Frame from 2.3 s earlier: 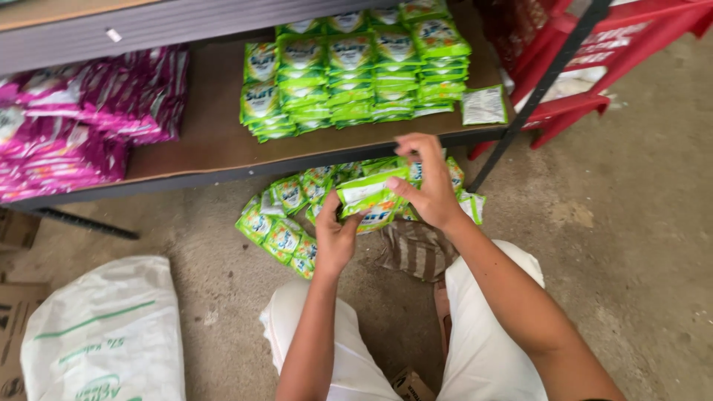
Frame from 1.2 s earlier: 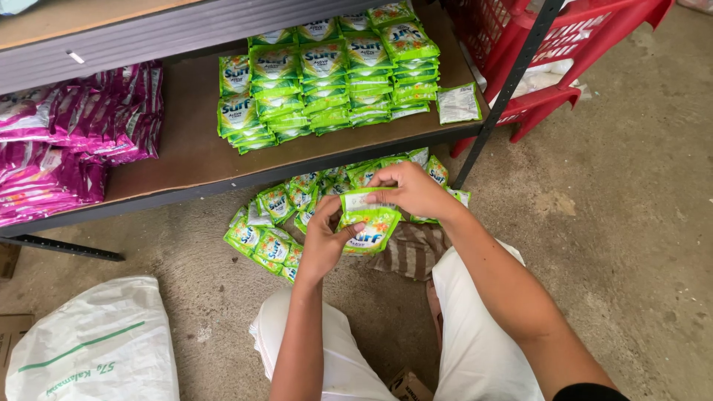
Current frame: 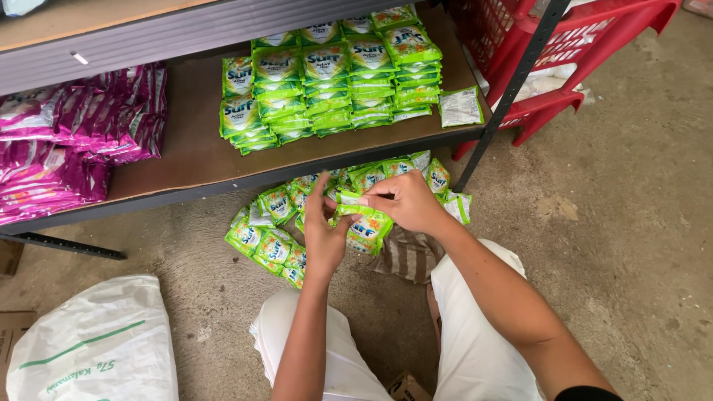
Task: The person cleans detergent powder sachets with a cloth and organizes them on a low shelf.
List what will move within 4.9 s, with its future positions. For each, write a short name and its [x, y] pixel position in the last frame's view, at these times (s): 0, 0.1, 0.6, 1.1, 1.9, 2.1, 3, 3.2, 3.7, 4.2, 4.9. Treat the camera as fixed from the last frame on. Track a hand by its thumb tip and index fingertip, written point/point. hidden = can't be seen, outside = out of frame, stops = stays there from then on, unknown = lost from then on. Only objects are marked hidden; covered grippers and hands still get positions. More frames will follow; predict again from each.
green Surf detergent sachet strip: [363, 221] [362, 224] [345, 204] [340, 195] [315, 192] [341, 189] [345, 188] [339, 189] [328, 195] [224, 159] [228, 114]
left hand: [359, 217]/[336, 185] [358, 216]/[337, 187] [340, 201]/[314, 196] [345, 211]/[318, 214] [277, 204]/[279, 192] [302, 203]/[311, 189] [320, 188]/[337, 175] [313, 190]/[324, 175] [305, 193]/[311, 182] [231, 151]/[225, 137] [233, 84]/[237, 81]
right hand: [364, 199]/[366, 196] [363, 202]/[365, 199] [400, 153]/[369, 153] [359, 208]/[339, 208] [353, 166]/[365, 161] [356, 165]/[377, 157] [360, 169]/[369, 157] [363, 166]/[370, 159] [353, 176]/[359, 169] [380, 179]/[377, 178] [369, 201]/[367, 198]

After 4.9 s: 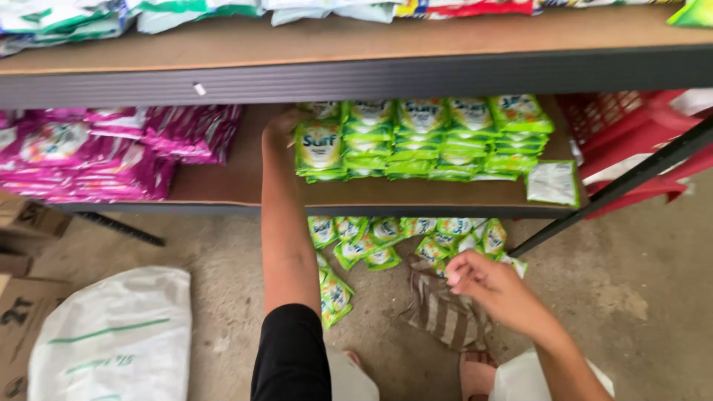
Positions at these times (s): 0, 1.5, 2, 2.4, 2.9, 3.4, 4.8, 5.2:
green Surf detergent sachet strip: [320, 136] [339, 135] [320, 119] [319, 117] [325, 111] stops
brown striped cloth: [443, 309] [443, 309] [443, 309] [443, 309] [443, 309] [454, 296] [486, 266] [503, 264]
green Surf detergent sachet strip: hidden hidden [430, 227] [430, 227] [430, 227] [430, 227] [449, 230] [478, 279]
left hand: [329, 101]/[333, 96] [336, 138]/[330, 116] [319, 140]/[303, 120] [318, 139]/[306, 123] [320, 197]/[301, 177] [333, 245]/[356, 246] [394, 281]/[380, 253] [389, 250]/[400, 255]
right hand: [455, 279]/[452, 273] [441, 291]/[445, 272] [447, 282]/[446, 263] [456, 278]/[453, 261] [484, 250]/[493, 239] [464, 308]/[480, 297] [524, 249]/[515, 247] [545, 198]/[535, 201]

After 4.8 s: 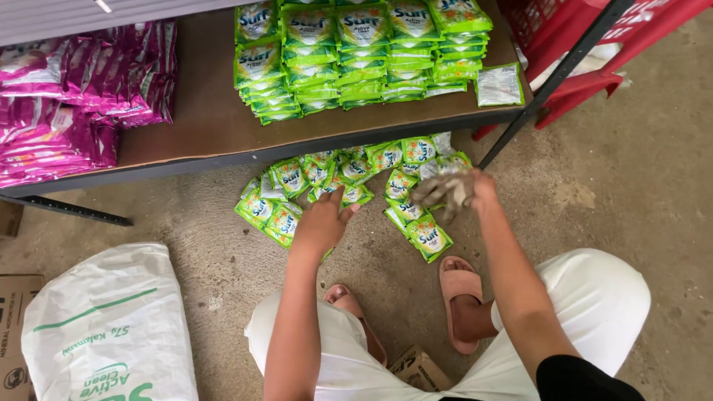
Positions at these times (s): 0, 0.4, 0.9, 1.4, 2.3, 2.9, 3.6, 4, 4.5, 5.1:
brown striped cloth: [443, 190] [445, 164] [499, 271] [438, 220] [411, 133] [363, 175] [387, 153] [377, 168] [427, 155] [416, 168]
green Surf detergent sachet strip: [401, 155] [412, 152] [391, 206] [318, 159] [389, 181] [373, 150] [372, 198] [372, 224] [362, 174] [377, 153]
left hand: [357, 206]/[340, 185] [347, 177]/[360, 184] [305, 162]/[308, 148] [294, 150]/[305, 130] [382, 165]/[396, 158] [368, 156]/[360, 119] [382, 175]/[378, 131] [376, 178]/[384, 156] [338, 147]/[352, 117] [389, 183]/[400, 163]
right hand: [475, 170]/[467, 169] [474, 99]/[468, 104] [528, 161]/[513, 168] [440, 169]/[445, 170] [410, 118]/[405, 107] [376, 166]/[382, 141] [382, 145]/[394, 130] [373, 162]/[379, 143] [459, 120]/[429, 107] [408, 125]/[411, 115]

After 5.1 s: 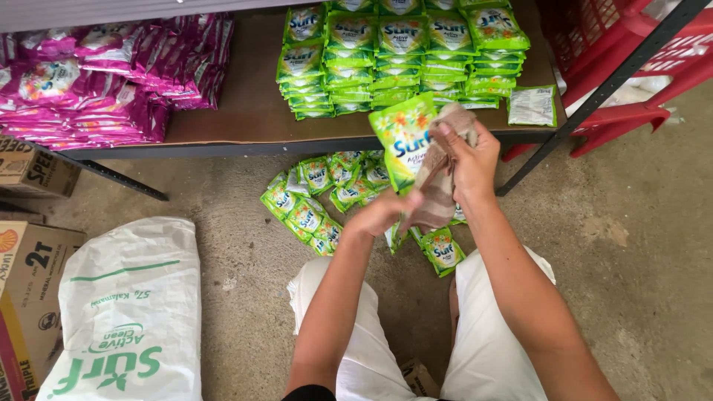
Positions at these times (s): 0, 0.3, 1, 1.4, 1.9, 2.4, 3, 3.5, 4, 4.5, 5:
brown striped cloth: [441, 167] [451, 157] [393, 154] [454, 129] [374, 170] [361, 178] [439, 185] [422, 180] [371, 188] [402, 158] [404, 158]
green Surf detergent sachet strip: [407, 145] [406, 137] [366, 135] [368, 145] [367, 135] [347, 138] [358, 156] [392, 167] [369, 142] [380, 148] [391, 152]
left hand: [414, 182]/[427, 165] [408, 175]/[423, 191] [365, 155]/[394, 141] [341, 143]/[375, 120] [355, 153]/[380, 140] [337, 146]/[368, 129] [313, 132]/[357, 109] [366, 159]/[398, 165] [337, 146]/[373, 118] [348, 148]/[390, 131] [361, 149]/[396, 142]
right hand: [438, 128]/[441, 119] [468, 110]/[481, 97] [384, 174]/[409, 138] [467, 107]/[463, 95] [354, 211]/[362, 171] [354, 205]/[362, 179] [443, 185]/[415, 164] [426, 170]/[415, 159] [359, 205]/[371, 164] [387, 171]/[402, 150] [397, 170]/[398, 141]

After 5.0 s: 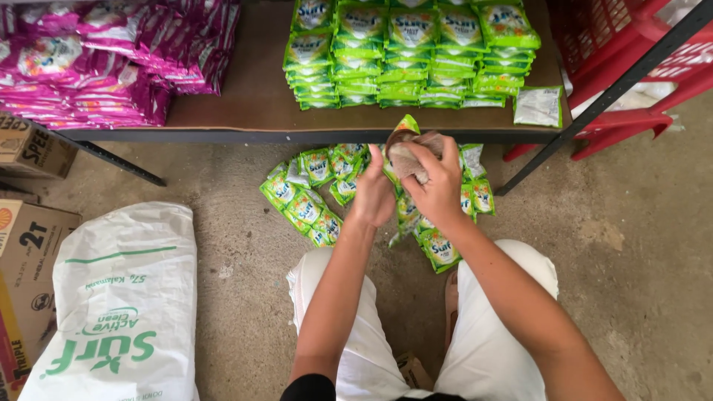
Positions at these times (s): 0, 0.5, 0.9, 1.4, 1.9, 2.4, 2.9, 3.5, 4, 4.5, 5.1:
brown striped cloth: [414, 157] [396, 185] [395, 186] [452, 196] [424, 165] [428, 152] [425, 148] [401, 178] [409, 183] [406, 176] [390, 185]
green Surf detergent sachet strip: [400, 150] [381, 148] [388, 151] [379, 167] [385, 163] [390, 164] [390, 163] [399, 149] [363, 157] [368, 158] [377, 153]
left hand: [370, 146]/[405, 140] [344, 142]/[392, 136] [346, 142]/[402, 143] [303, 136]/[376, 116] [345, 150]/[400, 131] [340, 145]/[402, 130] [346, 146]/[403, 132] [360, 148]/[416, 137] [288, 138]/[364, 111] [315, 138]/[377, 116] [331, 139]/[390, 122]
right hand: [406, 169]/[409, 139] [394, 206]/[382, 181] [394, 208]/[385, 178] [442, 201]/[428, 180] [414, 162]/[425, 138] [419, 144]/[428, 130] [414, 165]/[417, 137] [394, 191]/[392, 163] [409, 207]/[398, 189] [394, 182]/[397, 158] [382, 204]/[383, 171]

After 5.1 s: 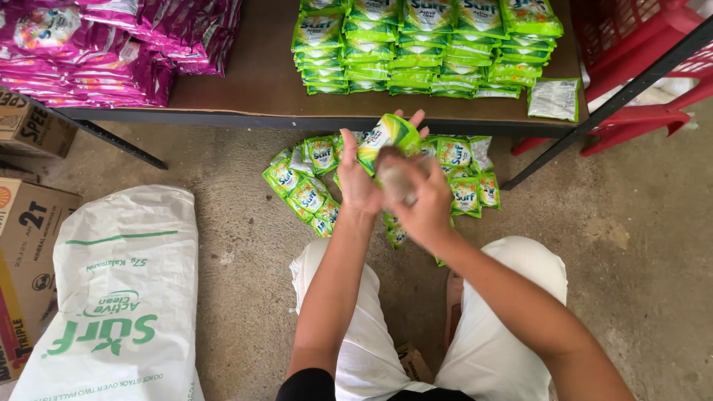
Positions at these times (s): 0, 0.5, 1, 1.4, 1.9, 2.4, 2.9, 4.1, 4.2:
brown striped cloth: [398, 176] [454, 136] [468, 137] [402, 172] [418, 161] [429, 147] [439, 140] [431, 151] [424, 160]
green Surf detergent sachet strip: [385, 143] [379, 155] [383, 156] [382, 134] [384, 140] [395, 145] [408, 157] [398, 162] [387, 151]
left hand: [339, 127]/[401, 111] [306, 126]/[382, 100] [319, 133]/[383, 112] [342, 129]/[393, 109] [335, 129]/[391, 105] [365, 129]/[407, 119] [383, 143]/[420, 140] [370, 134]/[415, 125] [344, 130]/[392, 103]
right hand: [388, 196]/[392, 161] [457, 117]/[455, 102] [499, 106]/[481, 95] [384, 186]/[397, 150] [404, 166]/[413, 137] [418, 151]/[425, 125] [427, 142]/[436, 119] [419, 143]/[424, 129] [413, 155]/[420, 143]

